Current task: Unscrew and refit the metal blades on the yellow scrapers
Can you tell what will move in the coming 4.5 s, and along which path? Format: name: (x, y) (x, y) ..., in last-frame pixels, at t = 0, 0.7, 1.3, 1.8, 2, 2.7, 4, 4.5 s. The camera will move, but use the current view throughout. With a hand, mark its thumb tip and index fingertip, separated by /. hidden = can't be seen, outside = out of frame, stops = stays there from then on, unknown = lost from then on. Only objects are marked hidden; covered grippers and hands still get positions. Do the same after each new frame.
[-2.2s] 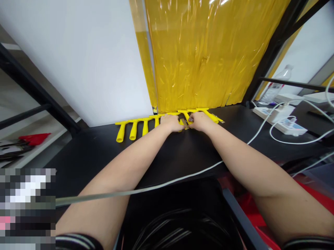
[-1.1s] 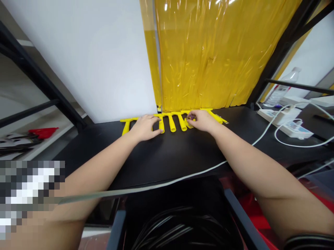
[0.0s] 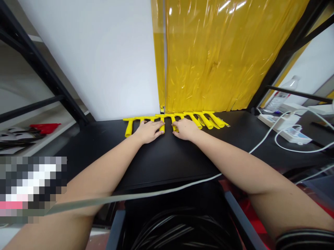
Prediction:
yellow scraper: (174, 122) (174, 119) (158, 127) (165, 140) (166, 143) stops
small screwdriver: hidden hidden (178, 134) (190, 112) (184, 119) (178, 125) stops
metal scraper blade: hidden hidden (159, 106) (181, 135) (182, 141) (183, 143) stops
left hand: (164, 131)/(165, 124) (159, 132)/(160, 124) (165, 130)/(164, 123) (170, 144)/(170, 141) (169, 145)/(171, 142) (170, 147)/(174, 144) stops
right hand: (173, 132)/(173, 126) (173, 121)/(171, 117) (170, 138)/(165, 129) (186, 110)/(189, 108) (181, 112)/(178, 113) (172, 120)/(171, 120) (175, 120)/(177, 118) (178, 119)/(179, 117)

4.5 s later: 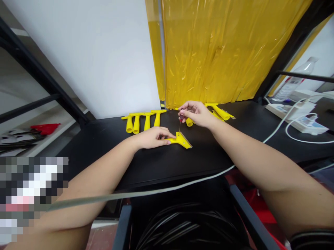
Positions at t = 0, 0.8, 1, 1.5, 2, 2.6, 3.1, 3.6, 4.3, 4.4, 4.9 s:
right hand: (179, 113)/(180, 111) (179, 105)/(184, 110) (179, 104)/(184, 109) (178, 105)/(183, 110) stops

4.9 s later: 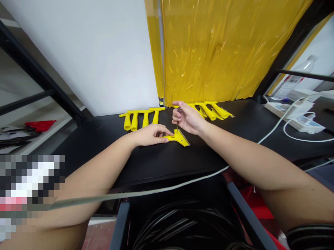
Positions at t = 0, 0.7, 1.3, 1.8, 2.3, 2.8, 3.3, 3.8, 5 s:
small screwdriver: (178, 118) (178, 119) (179, 118) (179, 118) (184, 114) stops
left hand: (170, 142)/(173, 137) (169, 141)/(174, 137) (169, 142)/(173, 137) (169, 142)/(173, 136) (169, 142)/(173, 137) (175, 137)/(175, 133) (178, 134)/(176, 134) (174, 126)/(172, 128) (169, 140)/(171, 132)
right hand: (175, 101)/(176, 107) (175, 103)/(178, 108) (173, 102)/(174, 112) (176, 99)/(175, 110) (186, 89)/(182, 105) (190, 85)/(183, 102) (190, 86)/(182, 104) (172, 116)/(175, 118) (176, 116)/(178, 116)

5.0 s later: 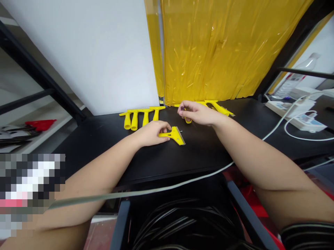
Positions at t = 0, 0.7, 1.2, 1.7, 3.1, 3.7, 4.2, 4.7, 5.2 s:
small screwdriver: (184, 114) (180, 121) (179, 122) stops
right hand: (176, 115)/(178, 115) (175, 117)/(176, 117) (171, 122)/(176, 120) (171, 122)/(178, 119) (173, 123)/(176, 118) (173, 108)/(178, 114) (172, 109)/(177, 114) (174, 107)/(177, 115) (173, 105)/(177, 116)

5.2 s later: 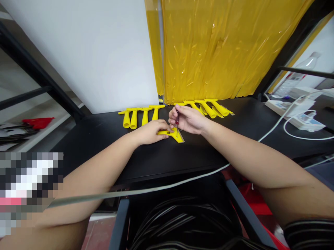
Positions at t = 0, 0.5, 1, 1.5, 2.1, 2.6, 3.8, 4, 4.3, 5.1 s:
yellow scraper: (163, 133) (163, 133) (163, 133) (163, 132) (163, 131) (163, 131) (162, 127) (161, 124) stops
small screwdriver: (177, 122) (178, 122) (178, 122) (178, 121) (180, 119) (180, 118) (184, 109) (183, 118) stops
left hand: (169, 137)/(173, 134) (169, 137)/(173, 133) (169, 137)/(173, 133) (169, 136)/(174, 133) (170, 134)/(173, 131) (170, 134)/(173, 131) (168, 129)/(172, 121) (166, 126)/(169, 117) (167, 126)/(169, 118) (167, 125)/(169, 122)
right hand: (173, 104)/(176, 114) (172, 103)/(175, 115) (173, 109)/(178, 112) (173, 104)/(177, 112) (177, 96)/(181, 109) (176, 99)/(178, 110) (175, 113)/(180, 109) (178, 128)/(178, 117) (177, 128)/(176, 118) (176, 120)/(176, 121)

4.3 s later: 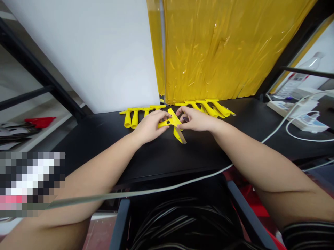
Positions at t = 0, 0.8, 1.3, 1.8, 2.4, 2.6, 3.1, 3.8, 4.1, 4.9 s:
yellow scraper: (162, 124) (162, 124) (155, 120) (156, 123) (187, 113) (193, 106) stops
small screwdriver: (183, 118) (183, 116) (187, 125) (183, 119) hidden hidden hidden hidden hidden hidden
metal scraper blade: (181, 135) (181, 135) (181, 135) (181, 135) (181, 135) (183, 138) (185, 138) (181, 127) (181, 123) (182, 118)
yellow blade clamp plate: (177, 135) (177, 135) (177, 135) (177, 135) (177, 135) (180, 138) (181, 139) (179, 127) (178, 122) (179, 118)
left hand: (168, 126)/(170, 119) (168, 125)/(170, 122) (161, 116)/(162, 112) (160, 109)/(155, 107) (175, 126)/(174, 115) (177, 137)/(185, 134) (179, 138)/(186, 137) (175, 125)/(182, 128) (174, 122)/(180, 123) (177, 119)/(179, 120)
right hand: (178, 129)/(177, 118) (177, 120)/(177, 121) (186, 133)/(186, 133) (171, 119)/(177, 123) (182, 110)/(184, 103) (189, 103)/(192, 97) stops

